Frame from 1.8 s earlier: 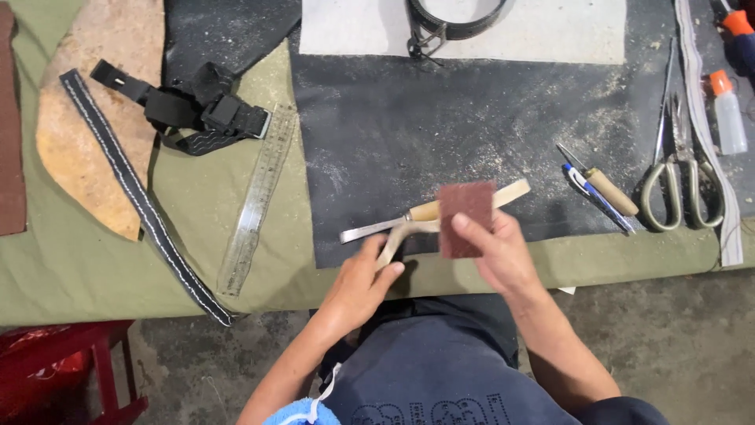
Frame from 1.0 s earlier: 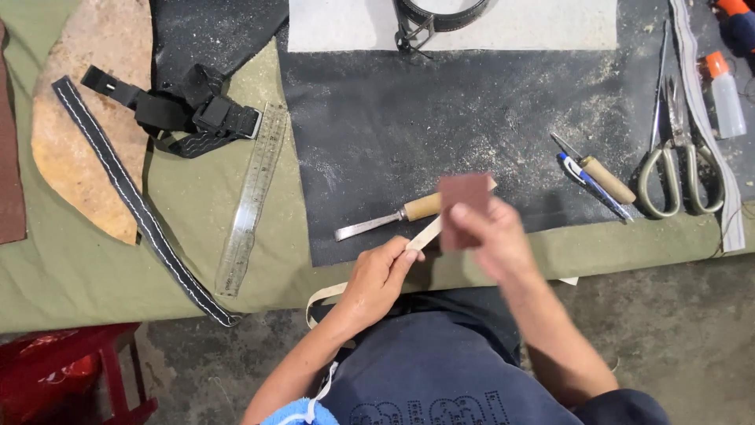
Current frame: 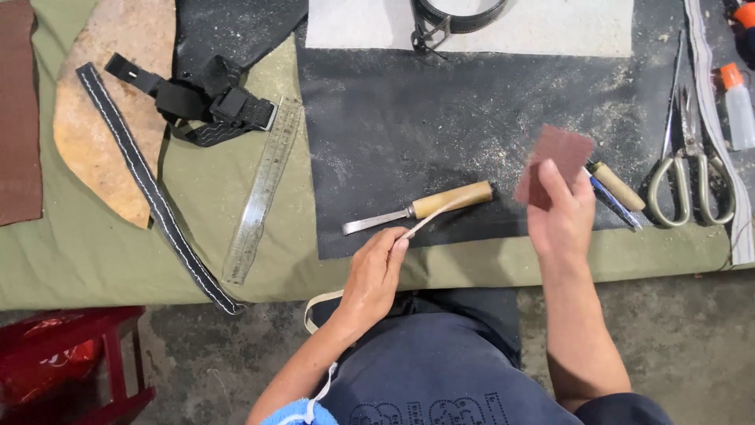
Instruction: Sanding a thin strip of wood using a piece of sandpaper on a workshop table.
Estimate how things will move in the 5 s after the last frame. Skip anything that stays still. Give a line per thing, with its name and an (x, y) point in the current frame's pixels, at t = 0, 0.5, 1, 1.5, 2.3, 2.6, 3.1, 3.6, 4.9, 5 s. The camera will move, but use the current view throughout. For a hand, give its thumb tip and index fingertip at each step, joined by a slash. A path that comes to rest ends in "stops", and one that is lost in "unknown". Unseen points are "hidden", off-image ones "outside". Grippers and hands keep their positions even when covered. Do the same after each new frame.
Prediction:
reddish-brown sandpaper: (553, 168) (483, 220) (513, 176) (475, 216) (472, 227) (505, 201) (469, 233) (538, 194) (461, 235) (474, 223)
thin pale wood strip: (375, 262) (381, 247) (387, 257) (394, 272) (410, 259) (421, 249) (416, 248) (393, 250) (420, 264) (417, 262)
left hand: (403, 238)/(412, 232) (403, 219)/(409, 213) (403, 246)/(410, 242) (426, 250)/(428, 273) (430, 241)/(436, 265) (417, 242)/(419, 266) (416, 239)/(425, 254) (398, 254)/(394, 267) (419, 268)/(421, 285) (408, 268)/(412, 287)
right hand: (544, 161)/(554, 162) (469, 229)/(527, 185) (500, 177)/(503, 185) (465, 215)/(469, 206) (460, 234)/(468, 210) (496, 201)/(503, 192) (460, 226)/(471, 221) (530, 193)/(540, 188) (455, 236)/(456, 224) (467, 225)/(469, 213)

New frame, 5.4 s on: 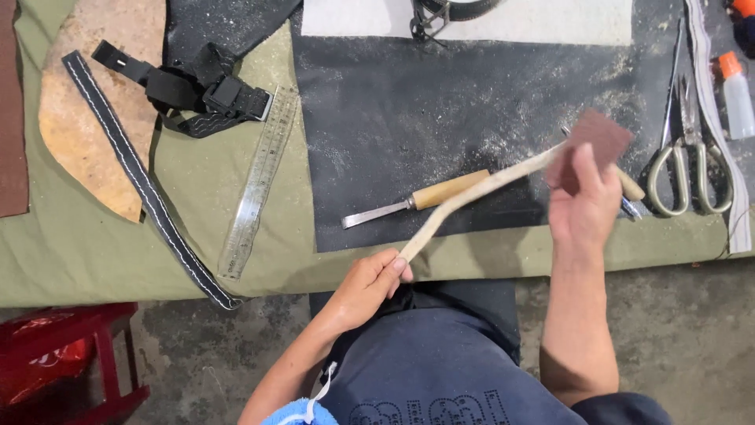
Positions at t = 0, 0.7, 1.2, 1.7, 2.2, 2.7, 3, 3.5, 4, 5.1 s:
reddish-brown sandpaper: (589, 151) (583, 154) (546, 151) (460, 238) (494, 187) (463, 208) (453, 214) (440, 238) (444, 237) (544, 179)
thin pale wood strip: (419, 242) (419, 228) (434, 232) (449, 225) (439, 234) (439, 223) (445, 221) (459, 202) (442, 194) (440, 201)
left hand: (400, 260)/(406, 281) (401, 246)/(413, 264) (402, 256)/(411, 277) (434, 245)/(439, 264) (408, 261)/(414, 284) (411, 251)/(417, 273) (409, 254)/(414, 272) (416, 244)/(419, 266) (408, 247)/(419, 263) (390, 240)/(399, 269)
right hand: (579, 145)/(581, 137) (586, 148)/(588, 162) (545, 143)/(560, 154) (452, 238)/(447, 216) (486, 184)/(494, 184) (450, 206)/(465, 202) (444, 213)/(458, 216) (425, 242)/(431, 230) (436, 241)/(440, 214) (530, 182)/(543, 158)

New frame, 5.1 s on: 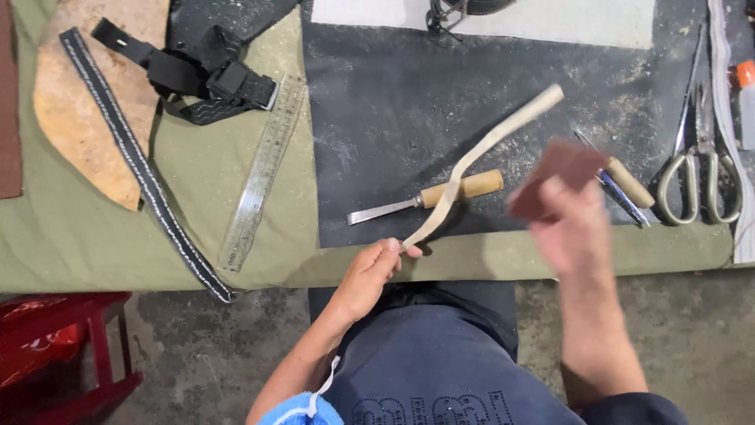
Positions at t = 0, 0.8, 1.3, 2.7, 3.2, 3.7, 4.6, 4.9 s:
reddish-brown sandpaper: (558, 181) (493, 196) (461, 237) (459, 227) (472, 229) (487, 216) (462, 239) (521, 195)
thin pale wood strip: (448, 198) (460, 212) (481, 177) (490, 164) (498, 167) (508, 164) (496, 156) (494, 154)
left hand: (396, 237)/(404, 267) (404, 257)/(408, 272) (431, 245)/(440, 246) unknown
right hand: (543, 183)/(557, 159) (481, 191)/(490, 177) (454, 229)/(457, 214) (450, 224)/(452, 209) (464, 223)/(466, 206) (478, 213)/(480, 202) (458, 227)/(468, 215) (502, 196)/(512, 195)

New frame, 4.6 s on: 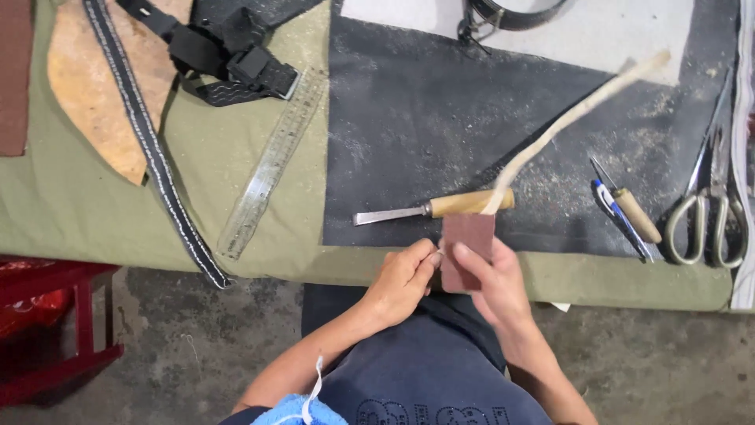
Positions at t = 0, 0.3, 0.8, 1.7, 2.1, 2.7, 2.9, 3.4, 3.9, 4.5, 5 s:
reddish-brown sandpaper: (467, 251) (532, 215) (461, 247) (459, 248) (455, 261) (463, 238) (569, 188) (521, 183) (555, 160) (470, 238) (471, 231)
thin pale wood strip: (512, 172) (511, 170) (511, 160) (498, 156) (516, 166) (527, 151) (625, 149) (497, 187) (505, 178) (523, 177) (522, 177)
left hand: (432, 254)/(437, 272) (421, 249)/(429, 265) (424, 255)/(431, 271) (422, 268)/(428, 283) (423, 266)/(427, 284) (416, 263)/(423, 278) (394, 260)/(405, 272) (414, 260)/(414, 289) (394, 248)/(403, 264) (423, 257)/(430, 271) (418, 262)/(427, 277)
right hand: (465, 239)/(476, 228) (513, 213)/(523, 213) (455, 244)/(466, 228) (446, 246)/(462, 227) (444, 256)/(461, 237) (453, 235)/(462, 225) (537, 187)/(554, 176) (500, 183)/(511, 169) (534, 166)/(545, 145) (457, 239)/(466, 225) (456, 231)/(464, 222)

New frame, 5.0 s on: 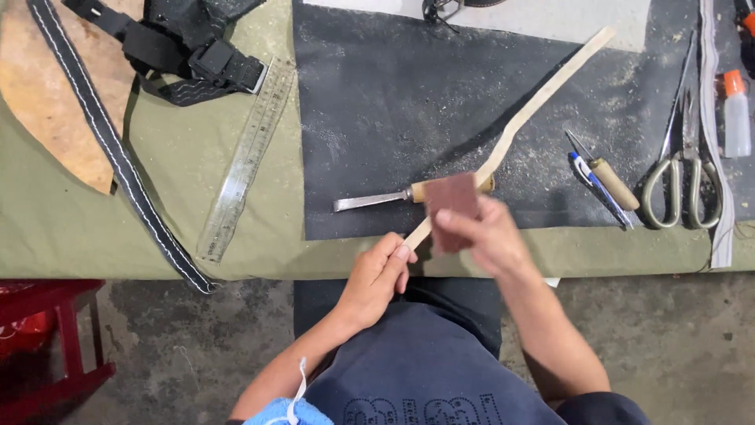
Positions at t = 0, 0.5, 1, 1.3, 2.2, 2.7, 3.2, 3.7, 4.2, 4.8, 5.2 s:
reddish-brown sandpaper: (453, 213) (441, 216) (429, 228) (550, 138) (434, 221) (466, 185) (439, 207) (453, 224) (485, 167) (460, 221) (492, 197)
thin pale wood strip: (499, 153) (493, 152) (488, 155) (450, 167) (425, 132) (453, 193) (403, 238) (386, 234) (374, 250) (364, 301) (357, 303)
wooden-handled chisel: (415, 192) (415, 192) (415, 192) (415, 192) (415, 192) (415, 182) (411, 163) stops
left hand: (402, 248)/(413, 262) (398, 250)/(409, 263) (395, 251)/(407, 265) (364, 256)/(378, 269) (367, 245)/(381, 257) (359, 275)/(367, 290) (405, 246)/(407, 246) (386, 237)/(395, 251) (373, 263)/(384, 271) (405, 236)/(414, 248) (394, 240)/(406, 253)
right hand: (437, 214)/(445, 204) (429, 217)/(437, 206) (416, 231)/(422, 219) (522, 136)/(529, 135) (417, 224)/(415, 211) (447, 188)/(452, 173) (422, 211)/(425, 196) (445, 212)/(445, 210) (465, 171)/(463, 154) (446, 220)/(451, 199) (474, 198)/(484, 181)

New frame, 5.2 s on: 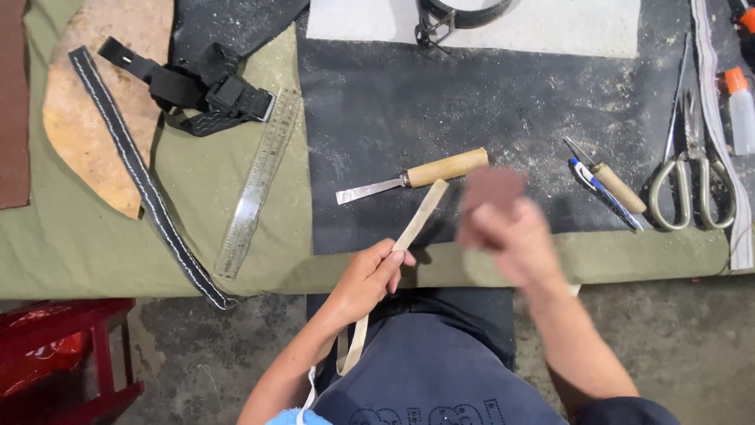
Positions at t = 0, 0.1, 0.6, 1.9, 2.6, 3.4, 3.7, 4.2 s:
reddish-brown sandpaper: (490, 208) (445, 237) (437, 239) (473, 225) (468, 220) (440, 243) (523, 185) (510, 178)
thin pale wood strip: (363, 316) (365, 320) (364, 321) (382, 279) (383, 281) (383, 274) (375, 286) (392, 256)
left hand: (396, 254)/(409, 266) (406, 257)/(413, 275) (406, 258)/(416, 273) (392, 240)/(396, 251) (391, 242)/(399, 255) (401, 245)/(406, 259) (388, 252)/(394, 265) (402, 241)/(407, 253)
right hand: (471, 209)/(482, 192) (431, 235)/(439, 216) (424, 240)/(434, 224) (455, 227)/(469, 208) (443, 222)/(451, 207) (424, 242)/(436, 223) (491, 180)/(507, 178) (491, 172)/(507, 164)

